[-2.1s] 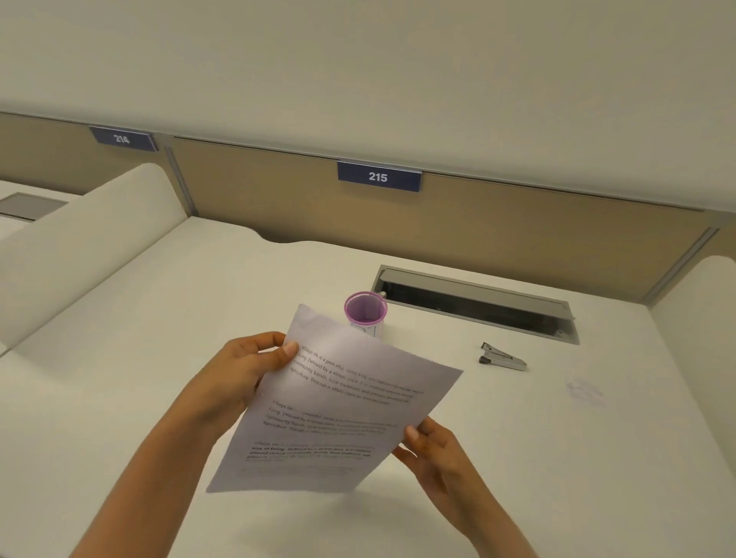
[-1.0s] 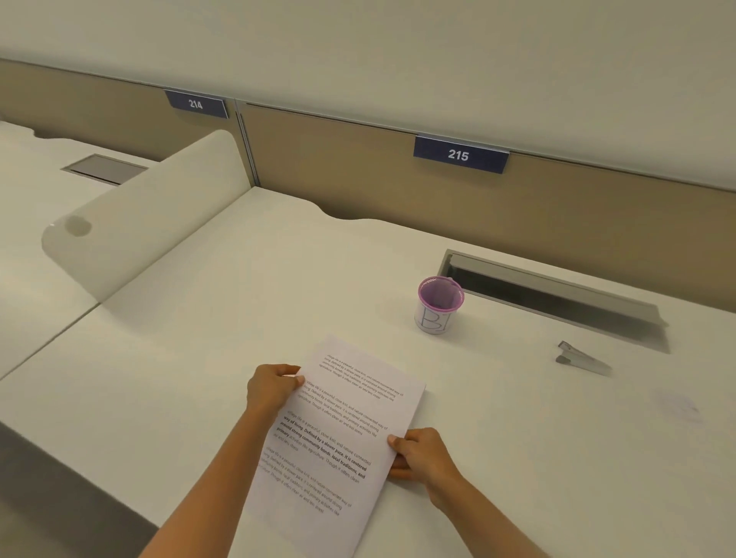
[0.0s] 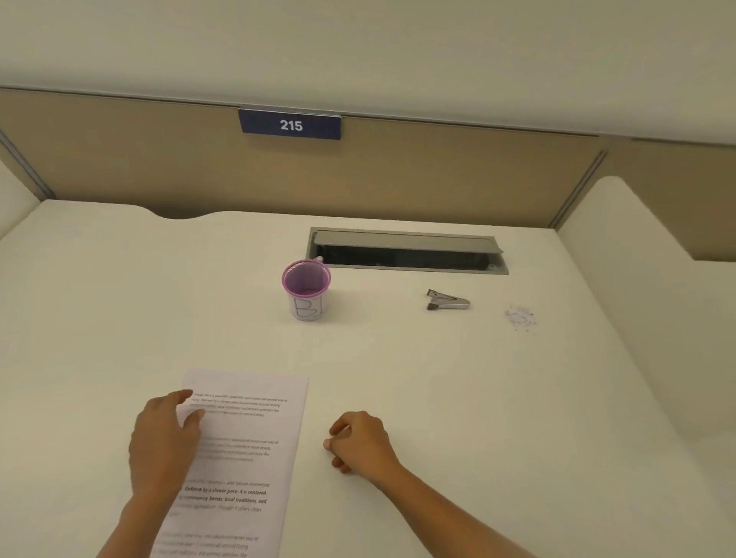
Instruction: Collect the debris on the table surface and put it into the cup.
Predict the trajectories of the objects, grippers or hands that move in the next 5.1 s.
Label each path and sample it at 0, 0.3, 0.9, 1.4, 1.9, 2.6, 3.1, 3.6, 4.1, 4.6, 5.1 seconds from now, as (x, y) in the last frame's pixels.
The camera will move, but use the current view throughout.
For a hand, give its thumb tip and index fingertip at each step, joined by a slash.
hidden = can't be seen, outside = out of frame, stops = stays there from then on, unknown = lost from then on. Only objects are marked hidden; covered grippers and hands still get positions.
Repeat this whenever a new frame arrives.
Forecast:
left hand: (195, 413)/(187, 397) (328, 384)/(329, 372) (520, 382)/(523, 378) (544, 373)/(541, 367) (540, 365)/(543, 364) (424, 329)/(428, 329) (299, 276)/(291, 275) (295, 277)/(287, 274) (361, 275)/(356, 265) (502, 337)/(495, 315) (516, 319)/(509, 308)
right hand: (328, 445)/(330, 441) (449, 418)/(443, 416) (568, 374)/(558, 370) (561, 370)/(557, 371) (551, 371)/(547, 372) (440, 329)/(437, 329) (407, 327)/(406, 328) (411, 332)/(409, 333) (462, 336)/(457, 333) (537, 340)/(544, 327) (527, 317)/(529, 319)

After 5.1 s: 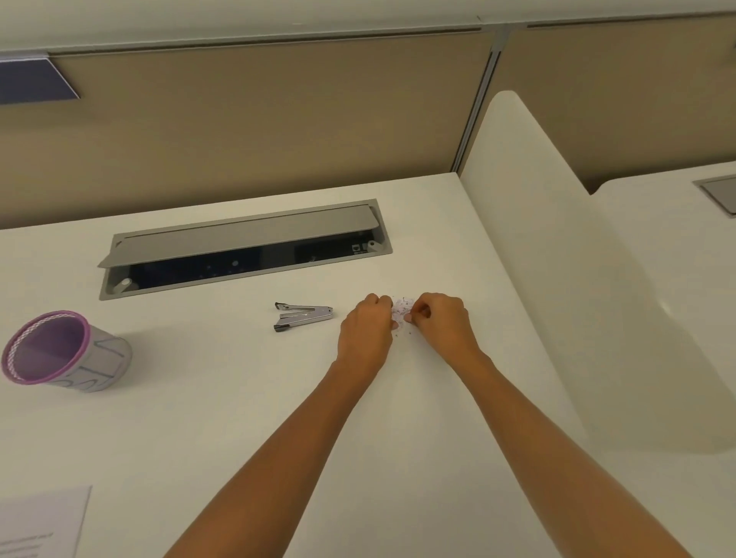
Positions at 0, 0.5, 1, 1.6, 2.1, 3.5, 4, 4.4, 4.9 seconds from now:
pile of tiny paper scraps: (401, 311) (401, 316) (404, 320) (407, 326) (384, 304) (42, 341) (48, 362) stops
left hand: (394, 320)/(387, 305) (390, 325)/(394, 294) (396, 330)/(399, 327) (396, 317)/(396, 315) (373, 301)/(374, 295) (5, 328)/(14, 321) (5, 330)/(9, 327) outside/(10, 324) outside
right hand: (409, 314)/(413, 314) (410, 319)/(400, 296) (422, 334)/(408, 330) (412, 324)/(410, 322) (394, 305)/(389, 300) (35, 323)/(56, 312) (18, 323)/(36, 306) (26, 320)/(36, 310) (27, 328)/(26, 320)

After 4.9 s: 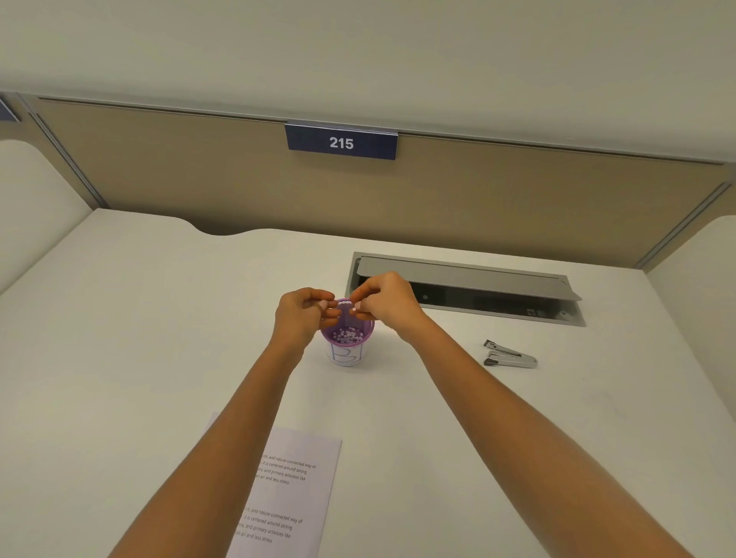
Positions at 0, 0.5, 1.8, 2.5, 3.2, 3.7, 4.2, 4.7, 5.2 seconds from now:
pile of tiny paper scraps: (348, 336) (348, 336) (348, 336) (348, 336) (348, 336) (348, 336) (348, 336) (348, 336) (580, 389)
left hand: (321, 305)/(327, 300) (329, 311)/(330, 303) (339, 306)/(338, 301) (331, 304)/(333, 302) (336, 304)/(335, 300) (401, 308)/(408, 300) (572, 337)/(582, 332) (595, 361)/(605, 360) (572, 374)/(579, 347)
right hand: (355, 306)/(353, 300) (348, 318)/(352, 308) (346, 309)/(347, 302) (344, 310)/(346, 302) (341, 307)/(347, 299) (434, 296)/(422, 297) (606, 334)/(594, 331) (643, 372)/(625, 364) (599, 375)/(585, 353)

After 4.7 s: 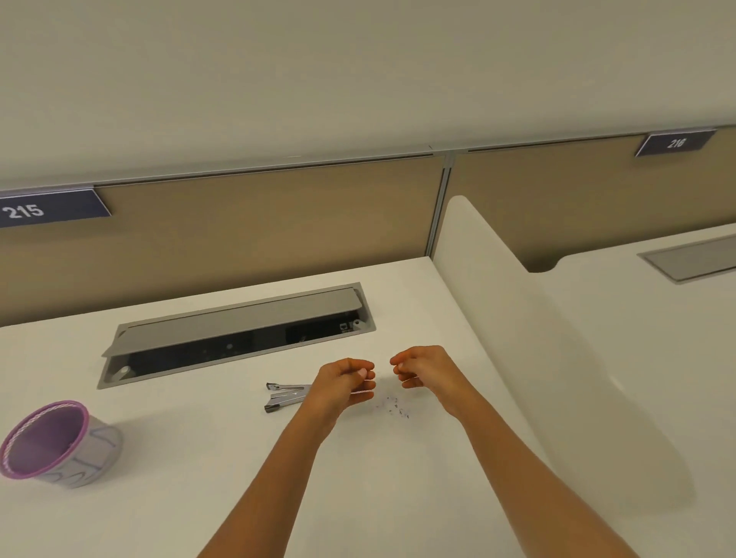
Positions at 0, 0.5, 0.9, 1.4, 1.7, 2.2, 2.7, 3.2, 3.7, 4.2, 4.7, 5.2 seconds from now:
pile of tiny paper scraps: (393, 406) (379, 396) (378, 402) (378, 409) (377, 414) (381, 414) (377, 413) (374, 410) (376, 415) (377, 411) (371, 407) (372, 408)
left hand: (362, 372)/(371, 368) (360, 388)/(365, 356) (356, 469)/(369, 423) (381, 454)/(352, 420) (389, 427)/(359, 383) (395, 420)/(369, 374) (368, 430)/(354, 388) (381, 444)/(356, 394) (377, 426)/(371, 385) (370, 427)/(359, 397) (368, 418)/(357, 393) (357, 401)/(362, 404)
right hand: (406, 367)/(392, 363) (386, 378)/(373, 359) (400, 424)/(383, 401) (371, 441)/(379, 402) (392, 389)/(388, 365) (385, 392)/(379, 361) (401, 402)/(385, 378) (379, 427)/(383, 389) (382, 422)/(373, 387) (392, 420)/(390, 407) (386, 407)/(380, 386) (379, 403)/(368, 399)

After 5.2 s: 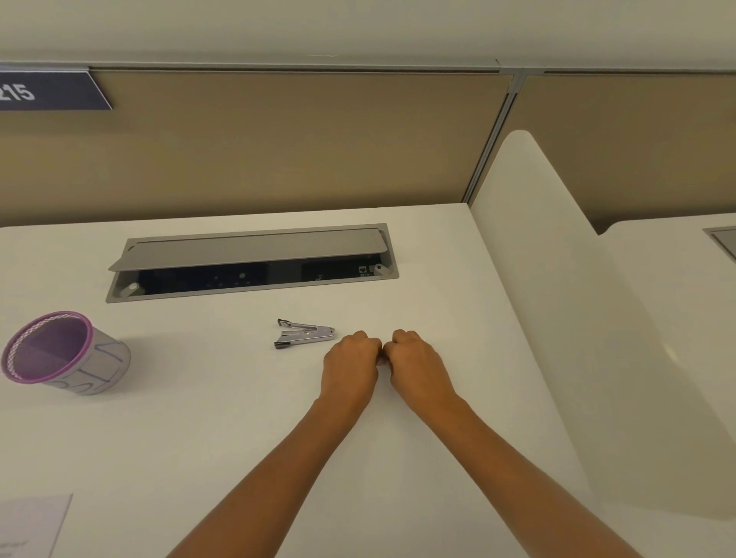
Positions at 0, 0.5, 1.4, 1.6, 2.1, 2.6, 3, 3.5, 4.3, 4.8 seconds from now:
pile of tiny paper scraps: (386, 358) (386, 359) (163, 323) (68, 334) (42, 345) (47, 363) stops
left hand: (371, 349)/(376, 352) (371, 353)/(376, 352) (111, 327)/(116, 323) (21, 341)/(23, 336) (19, 341)/(29, 330) (21, 341)/(33, 324) (24, 338)/(41, 321) (17, 343)/(25, 331) outside/(10, 327) (167, 324)/(176, 312)
right hand: (395, 354)/(382, 348) (398, 350)/(395, 347) (161, 323)/(154, 318) (67, 332)/(68, 328) (40, 330)/(70, 312) (35, 328)/(57, 312) (48, 331)/(58, 319) (43, 332)/(56, 319) (63, 315)/(49, 315) (218, 314)/(209, 307)

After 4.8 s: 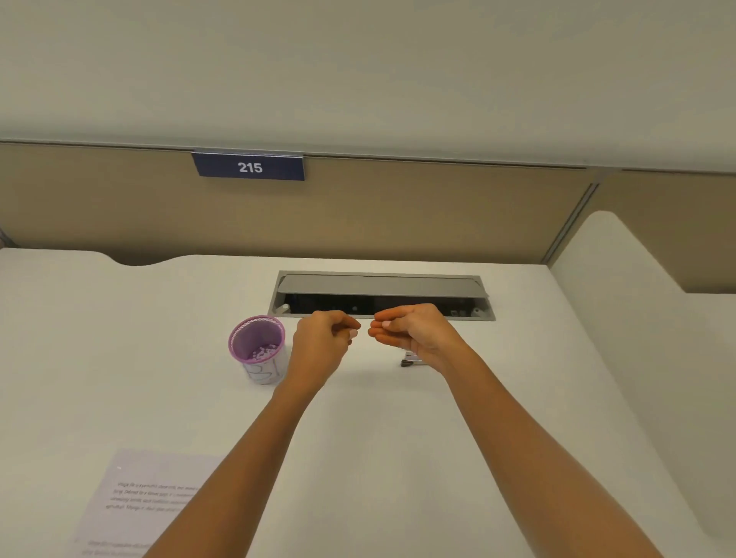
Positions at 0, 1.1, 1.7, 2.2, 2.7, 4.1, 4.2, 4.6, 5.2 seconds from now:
left hand: (357, 329)/(359, 322) (502, 391)/(499, 386) (480, 399)/(479, 391) (491, 394)/(489, 394) (463, 388)/(466, 382) (436, 403)/(433, 393) (425, 400)/(422, 389) (336, 375)/(331, 362) (239, 341)/(244, 329)
right hand: (392, 326)/(384, 321) (517, 401)/(499, 378) (518, 410)/(512, 398) (525, 413)/(515, 394) (518, 406)/(507, 380) (522, 396)/(522, 387) (518, 390)/(517, 381) (393, 355)/(394, 346) (264, 323)/(268, 319)

